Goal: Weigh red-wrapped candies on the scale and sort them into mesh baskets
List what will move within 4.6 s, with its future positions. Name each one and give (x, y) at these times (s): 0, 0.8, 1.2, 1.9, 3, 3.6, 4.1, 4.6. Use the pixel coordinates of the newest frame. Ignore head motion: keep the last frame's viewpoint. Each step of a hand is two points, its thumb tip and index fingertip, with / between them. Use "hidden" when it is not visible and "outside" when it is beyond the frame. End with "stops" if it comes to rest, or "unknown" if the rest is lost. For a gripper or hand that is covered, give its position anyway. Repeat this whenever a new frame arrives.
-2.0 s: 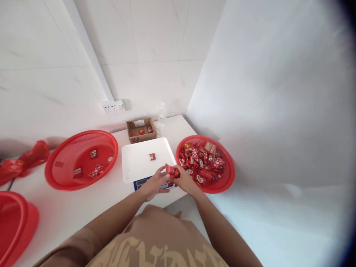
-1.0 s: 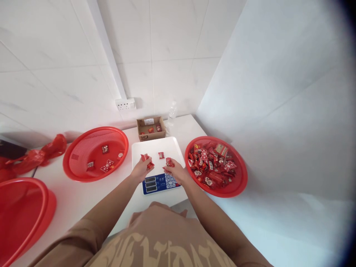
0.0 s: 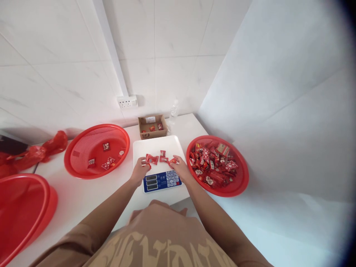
left hand: (151, 166)/(148, 158) (151, 166)/(152, 161) (165, 170)/(166, 158) (160, 175)/(163, 162) (155, 182)/(152, 167) (157, 176)/(156, 163) (156, 177)/(155, 163) (154, 178)/(154, 171)
right hand: (170, 164)/(172, 155) (196, 168)/(195, 162) (203, 176)/(200, 170) stops

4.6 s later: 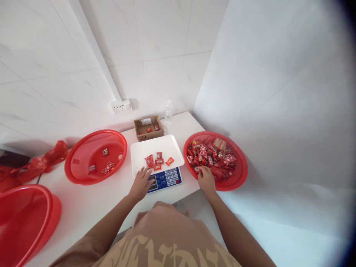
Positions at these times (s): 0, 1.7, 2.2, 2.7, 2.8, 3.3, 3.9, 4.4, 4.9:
red mesh basket: (96, 157) hidden (39, 220) stops
red mesh basket: (19, 225) (19, 225) (73, 179) (100, 154) (101, 154) (99, 149) stops
handful of red candies: (154, 163) (154, 163) (154, 163) (154, 163) (154, 163) (154, 163) (156, 163) (156, 162) (141, 155)

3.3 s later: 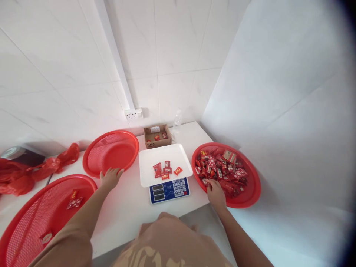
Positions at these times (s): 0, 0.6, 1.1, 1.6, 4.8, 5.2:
handful of red candies: (162, 172) (164, 172) (163, 170) (150, 162) hidden hidden
left hand: (122, 170)/(121, 170) (164, 177)/(165, 167) (168, 174)/(170, 167) (151, 161)/(152, 159) (135, 159)/(133, 155) (168, 172)/(168, 167)

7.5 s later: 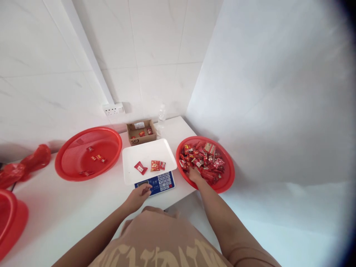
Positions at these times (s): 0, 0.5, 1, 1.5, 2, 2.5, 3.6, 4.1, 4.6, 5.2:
dark red candy: hidden hidden (167, 175) (144, 162) stops
red candy with white dots: hidden hidden (174, 164) (166, 174) (190, 172) hidden hidden hidden hidden hidden
left hand: (151, 191)/(152, 188) (149, 192)/(150, 189) (162, 178)/(163, 176) (147, 165)/(144, 159) (143, 188)/(143, 191) (145, 206)/(148, 206) (145, 212)/(148, 207) (147, 211)/(151, 207) (149, 210)/(152, 206) (149, 208)/(153, 204)
right hand: (184, 173)/(186, 167) (188, 170)/(188, 169) (174, 168)/(177, 164) (163, 178)/(165, 172) (188, 173)/(188, 168) (189, 174)/(186, 169) stops

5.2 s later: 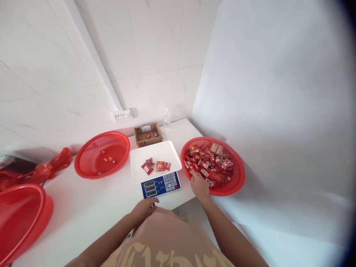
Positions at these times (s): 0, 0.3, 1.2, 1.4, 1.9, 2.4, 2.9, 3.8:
left hand: (155, 207)/(159, 203) (154, 208)/(158, 204) (151, 214)/(156, 210) (151, 213)/(155, 208) (152, 210)/(156, 206) (154, 211)/(157, 207) (152, 199)/(149, 214) (95, 178)/(87, 175)

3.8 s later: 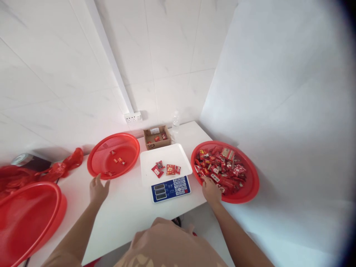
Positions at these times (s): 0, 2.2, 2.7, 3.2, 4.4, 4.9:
red mesh basket: (24, 224) (103, 173) (108, 163) (108, 168) (113, 164) (113, 164)
left hand: (107, 179)/(99, 175) (109, 193)/(114, 186) (131, 174)/(134, 171) (133, 181)/(136, 172) (135, 158)/(132, 154) (180, 173)/(181, 165)
right hand: (205, 182)/(201, 177) (205, 182)/(202, 178) (205, 181)/(202, 177) (208, 182)/(211, 174) (208, 183)/(208, 177) (208, 183)/(208, 176)

